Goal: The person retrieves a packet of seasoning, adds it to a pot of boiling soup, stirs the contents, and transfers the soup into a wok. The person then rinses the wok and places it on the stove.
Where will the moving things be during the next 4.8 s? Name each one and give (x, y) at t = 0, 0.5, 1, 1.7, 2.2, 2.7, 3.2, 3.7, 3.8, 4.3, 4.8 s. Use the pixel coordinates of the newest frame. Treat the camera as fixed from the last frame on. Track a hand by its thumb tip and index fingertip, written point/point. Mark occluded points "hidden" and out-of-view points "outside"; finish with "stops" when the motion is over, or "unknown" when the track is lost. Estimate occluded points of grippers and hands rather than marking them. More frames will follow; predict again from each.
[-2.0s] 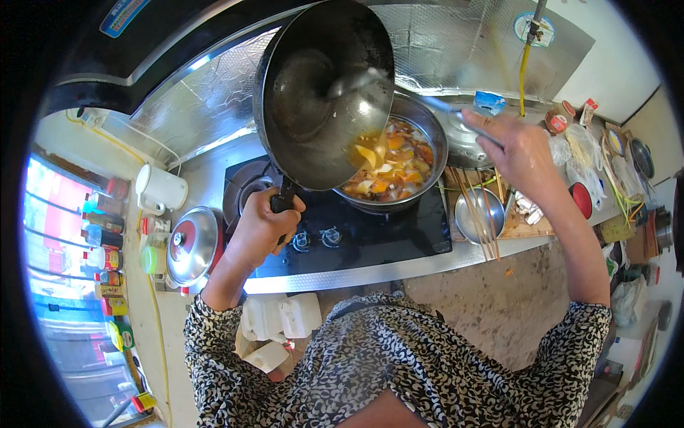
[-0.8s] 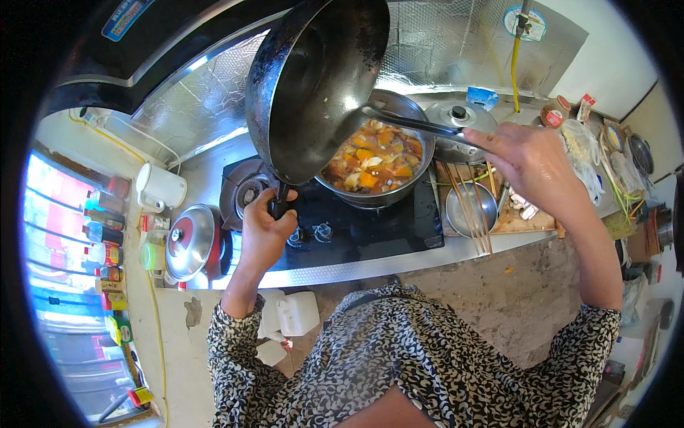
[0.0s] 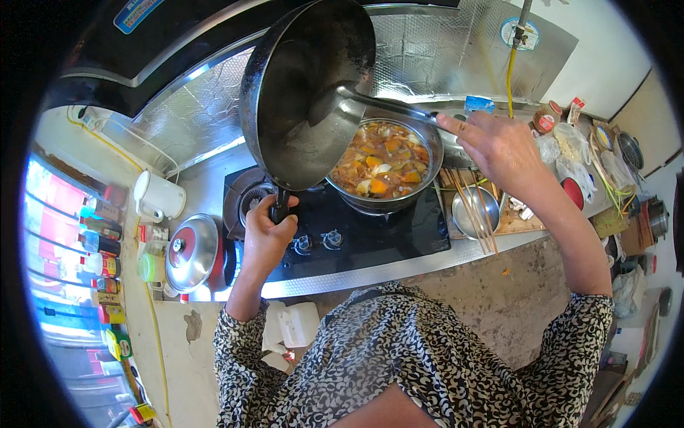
black wok: (307, 94) (282, 105) (235, 164) (231, 157) (506, 128) (590, 318) outside outside outside outside outside
long metal spatula: (393, 106) (437, 127) (432, 183) (384, 174) hidden hidden hidden hidden hidden hidden hidden
left hand: (291, 217)/(291, 205) (273, 221)/(274, 208) (229, 239)/(240, 233) (247, 241)/(259, 238) (455, 174)/(461, 184) (573, 285)/(570, 296) (575, 412)/(569, 416) outside outside outside outside
right hand: (466, 144)/(445, 123) (495, 161)/(479, 138) (468, 208)/(458, 189) (426, 217)/(426, 202) (483, 293)/(487, 294) (506, 389)/(507, 392) outside outside outside unknown

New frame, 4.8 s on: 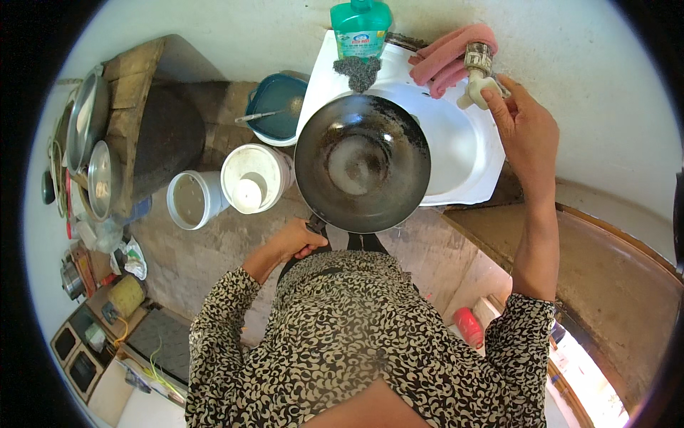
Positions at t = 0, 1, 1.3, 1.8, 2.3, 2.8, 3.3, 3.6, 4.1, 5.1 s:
black wok: (362, 164) (348, 150) (323, 161) (252, 253) (303, 350) (394, 402) outside outside stops
left hand: (328, 240)/(315, 243) (326, 245)/(317, 248) (315, 258)/(306, 263) (297, 306)/(296, 314) (336, 352)/(338, 355) (396, 395)/(400, 396) outside outside outside outside
right hand: (485, 92)/(499, 81) (506, 78)/(506, 75) (457, 118)/(459, 108) (370, 211)/(369, 198) (337, 282)/(334, 273) (328, 379)/(322, 376) (321, 412)/(317, 411) (326, 426)/(323, 424) outside outside

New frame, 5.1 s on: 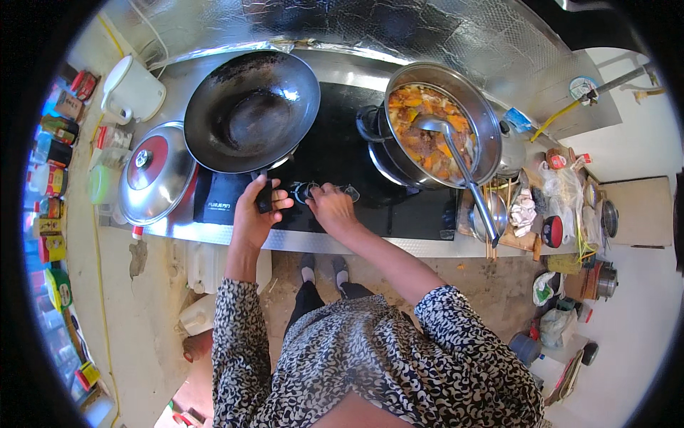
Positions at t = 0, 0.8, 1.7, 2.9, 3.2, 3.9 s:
stove control knob: (305, 193) (320, 193) (327, 182) stops
left hand: (260, 178)/(276, 183) (317, 293)/(319, 292) (350, 303)/(352, 300) stops
right hand: (310, 202)/(316, 193) (317, 197)/(317, 188) (330, 190)/(324, 181) (334, 187)/(326, 181) (336, 187)/(329, 178) (336, 187)/(330, 177)

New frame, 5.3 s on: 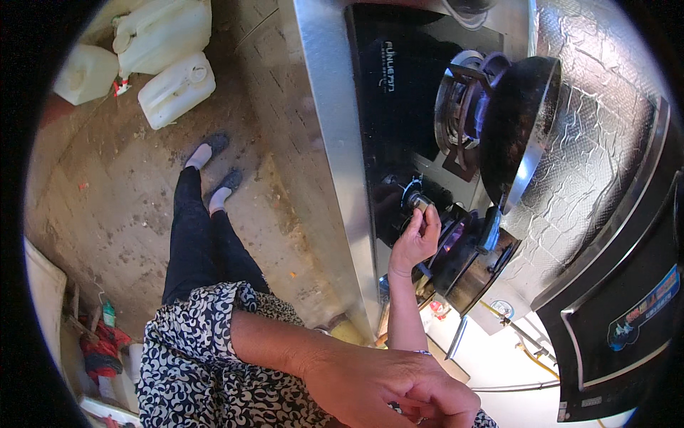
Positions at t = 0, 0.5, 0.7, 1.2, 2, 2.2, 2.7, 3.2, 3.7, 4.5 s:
domed steel pot lid with black knob: hidden hidden hidden (464, 300) (464, 300) (464, 300) (452, 277) (464, 283) (499, 310) (486, 301)
left hand: outside outside outside outside (490, 340)/(490, 334) (479, 336)/(480, 330) (463, 333)/(465, 328) (460, 332)/(460, 328) (466, 335)/(465, 330) (445, 325)/(444, 319)
right hand: (418, 211)/(429, 206) (407, 209)/(419, 204) (401, 217)/(423, 208) (364, 292)/(374, 284) (463, 328)/(462, 324) (460, 297)/(463, 295) (459, 268)/(462, 265) (475, 280)/(478, 276) (508, 302)/(515, 295) (501, 293)/(508, 282)

